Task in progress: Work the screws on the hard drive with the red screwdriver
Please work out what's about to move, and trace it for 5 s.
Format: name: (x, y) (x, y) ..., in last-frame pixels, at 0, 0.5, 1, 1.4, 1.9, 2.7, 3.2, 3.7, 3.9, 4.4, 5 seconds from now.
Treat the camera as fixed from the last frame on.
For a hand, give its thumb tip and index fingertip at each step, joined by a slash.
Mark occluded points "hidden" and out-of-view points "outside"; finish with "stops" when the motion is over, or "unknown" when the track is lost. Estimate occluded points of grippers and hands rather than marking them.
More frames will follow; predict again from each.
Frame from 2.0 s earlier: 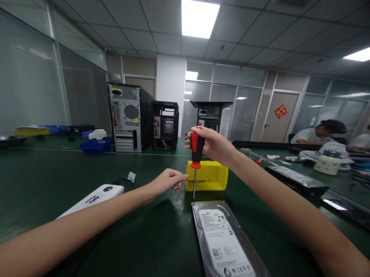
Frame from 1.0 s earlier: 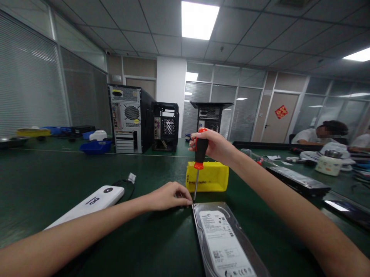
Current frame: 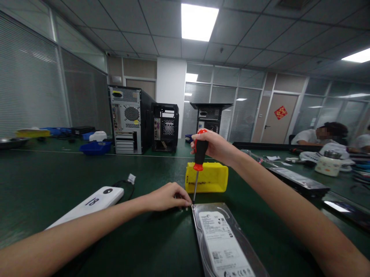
left hand: (192, 207)/(194, 210) (192, 210)/(194, 209) (192, 208)/(196, 209) (191, 207)/(195, 209) (191, 208)/(194, 209) (191, 202)/(196, 199) (192, 194)/(194, 194) (189, 200)/(188, 200) (188, 204)/(189, 199) (189, 207)/(190, 200) (190, 208)/(191, 205)
right hand: (194, 138)/(197, 137) (195, 137)/(188, 128) (194, 140)/(192, 128) (197, 142)/(195, 129) (197, 143)/(194, 131) (196, 131)/(196, 136) (198, 130)/(192, 131) (193, 137)/(195, 138) (193, 138)/(196, 139) (192, 140)/(196, 134) (200, 140)/(199, 139)

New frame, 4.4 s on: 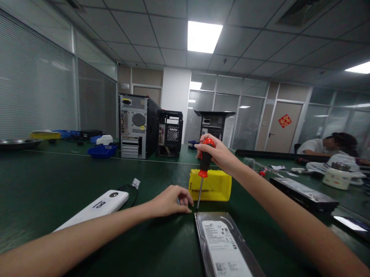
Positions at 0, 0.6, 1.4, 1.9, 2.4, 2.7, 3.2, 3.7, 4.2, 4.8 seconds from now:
left hand: (192, 213)/(193, 206) (193, 214)/(194, 211) (199, 214)/(198, 209) (198, 214)/(196, 211) (198, 214)/(198, 210) (199, 213)/(197, 209) (194, 212)/(197, 209) (195, 213)/(198, 214) stops
right hand: (197, 147)/(200, 142) (204, 148)/(203, 146) (198, 145)/(203, 144) (199, 145)/(202, 143) (203, 149)/(206, 144) (205, 150)/(200, 145) (201, 152)/(199, 143) (196, 149)/(201, 142) stops

